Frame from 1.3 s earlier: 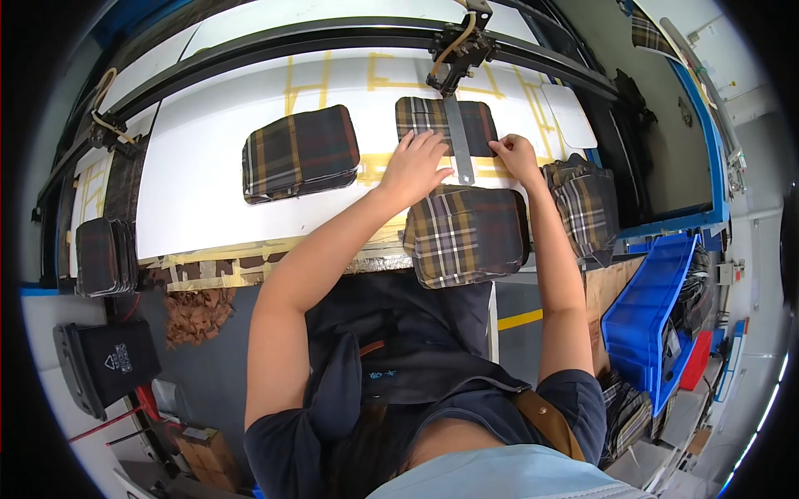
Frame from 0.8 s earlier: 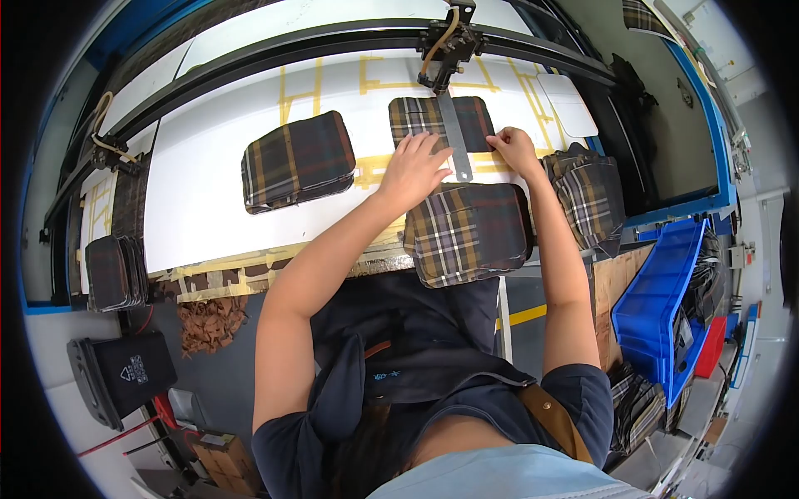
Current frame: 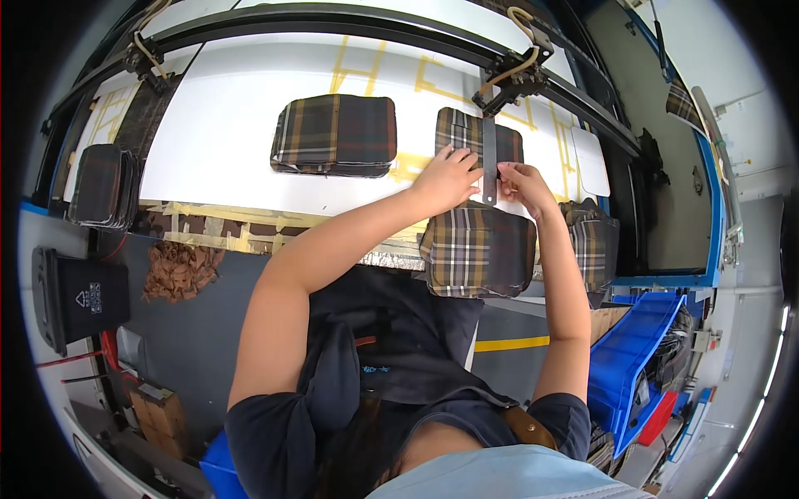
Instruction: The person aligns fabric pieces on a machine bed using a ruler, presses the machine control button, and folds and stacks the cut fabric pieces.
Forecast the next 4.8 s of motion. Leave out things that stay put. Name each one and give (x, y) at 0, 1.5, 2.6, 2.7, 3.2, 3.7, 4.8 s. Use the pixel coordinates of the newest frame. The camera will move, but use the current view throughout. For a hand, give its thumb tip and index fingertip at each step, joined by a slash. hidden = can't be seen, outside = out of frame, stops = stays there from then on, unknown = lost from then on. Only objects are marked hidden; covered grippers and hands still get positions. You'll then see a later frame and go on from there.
steel ruler: (489, 160) (543, 169) stops
left hand: (475, 192)/(481, 171) (481, 190)/(492, 180) (488, 217)/(504, 216) (487, 216)/(502, 214) (495, 210)/(505, 203) (476, 225)/(469, 212) (478, 236)/(477, 226)
right hand: (500, 166)/(498, 172) (715, 266)/(722, 254) (525, 241)/(538, 233) (520, 240)/(533, 231) (535, 235)/(541, 235) (533, 233)/(532, 232) (565, 247)/(558, 241)

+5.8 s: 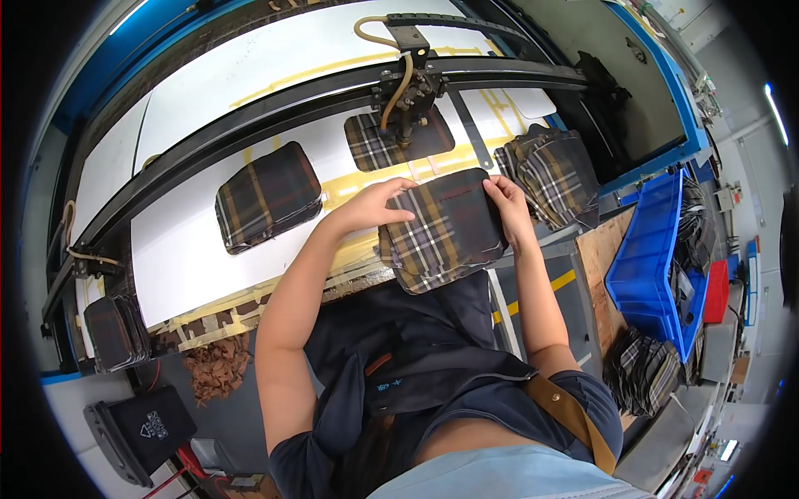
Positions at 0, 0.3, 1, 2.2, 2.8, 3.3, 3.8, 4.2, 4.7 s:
plaid fabric piece: (398, 140) (398, 140) (398, 140) (398, 140) (398, 140) (402, 134) (281, 174) (268, 191) (265, 195)
plaid fabric piece: (447, 223) (446, 223) (446, 224) (445, 223) (444, 224) (443, 223) (442, 224) (442, 223) (401, 139)

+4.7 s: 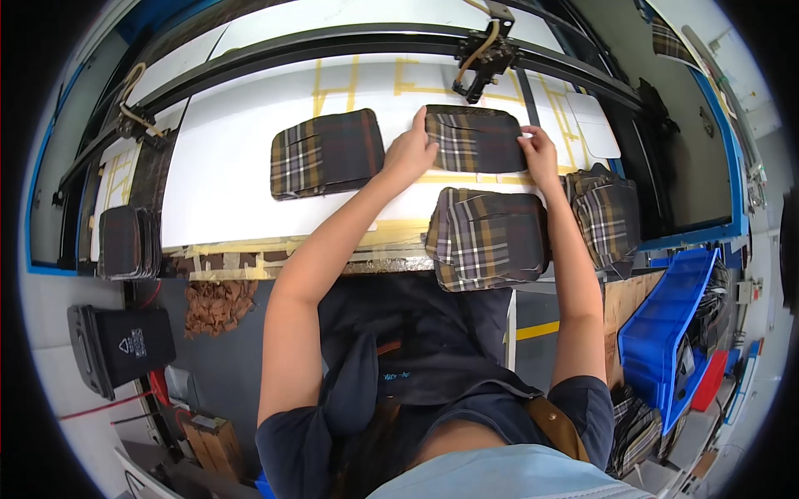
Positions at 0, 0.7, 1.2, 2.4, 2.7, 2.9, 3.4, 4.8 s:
steel ruler: (531, 110) (531, 113) (541, 121) (482, 142) stops
left hand: (436, 147)/(419, 110) (436, 141)/(435, 128) (459, 167)/(468, 157) (479, 183)/(484, 164) unknown
right hand: (519, 139)/(522, 131) (527, 132)/(537, 127) (540, 137)/(544, 135) (515, 137)/(523, 137) (510, 137)/(521, 145) (510, 139)/(521, 145) (505, 120)/(513, 125) (514, 152)/(523, 158)

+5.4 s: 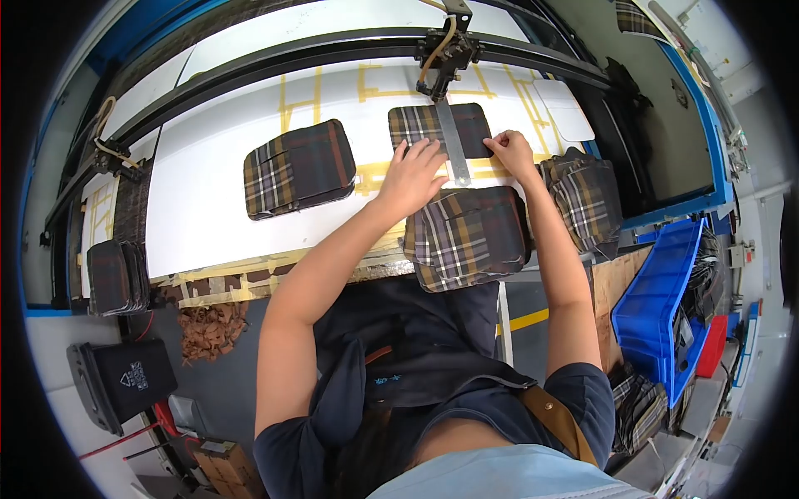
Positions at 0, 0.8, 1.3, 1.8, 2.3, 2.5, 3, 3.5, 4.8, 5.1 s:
steel ruler: (453, 141) (453, 141) (453, 141) (451, 141) (468, 133) (500, 120) (519, 130) stops
left hand: (444, 178)/(443, 156) (450, 178)/(447, 153) (447, 181)/(442, 160) (448, 183)/(444, 159) (449, 183)/(443, 160) (447, 184)/(443, 160) (448, 183)/(448, 159) (460, 190)/(471, 177) (460, 205)/(446, 203) (460, 202)/(447, 201)
right hand: (484, 142)/(495, 148) (485, 140)/(494, 146) (486, 140)/(496, 146) (457, 148)/(464, 150) (470, 136)/(477, 147) (510, 137)/(516, 143) (721, 162)/(720, 155) (726, 176)/(729, 164) (518, 199)/(525, 190) (525, 193)/(526, 191)

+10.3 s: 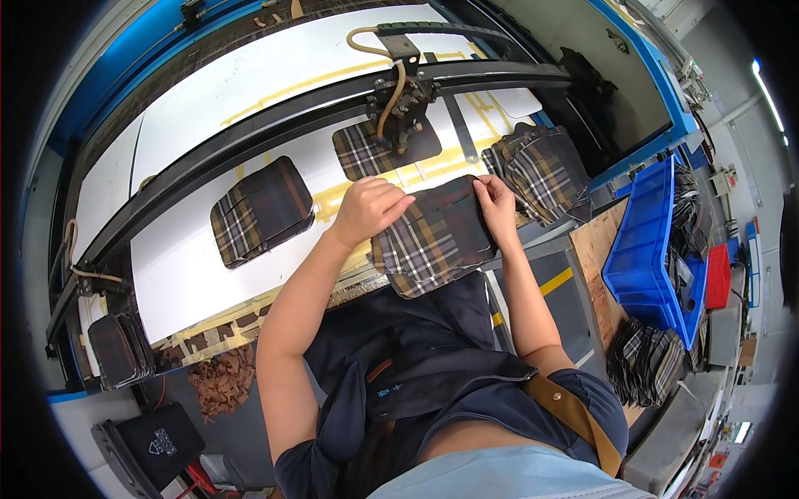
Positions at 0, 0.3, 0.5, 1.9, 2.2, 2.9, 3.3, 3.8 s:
plaid fabric piece: (437, 231) (437, 231) (437, 231) (439, 230) (433, 215) (442, 228) (511, 170) (408, 148)
left hand: (410, 200)/(398, 203) (406, 198)/(396, 200) (372, 163)/(355, 144) (221, 242)/(210, 222) (337, 225)/(323, 190) (416, 231)/(420, 224) (422, 242)/(426, 219) (370, 170)/(365, 160)
right hand: (475, 183)/(473, 184) (475, 183)/(474, 184) (476, 182)/(474, 183) (477, 197)/(482, 192) (470, 171)/(470, 170) (491, 205)/(488, 209) (543, 187)/(538, 191) (459, 139)/(460, 140)

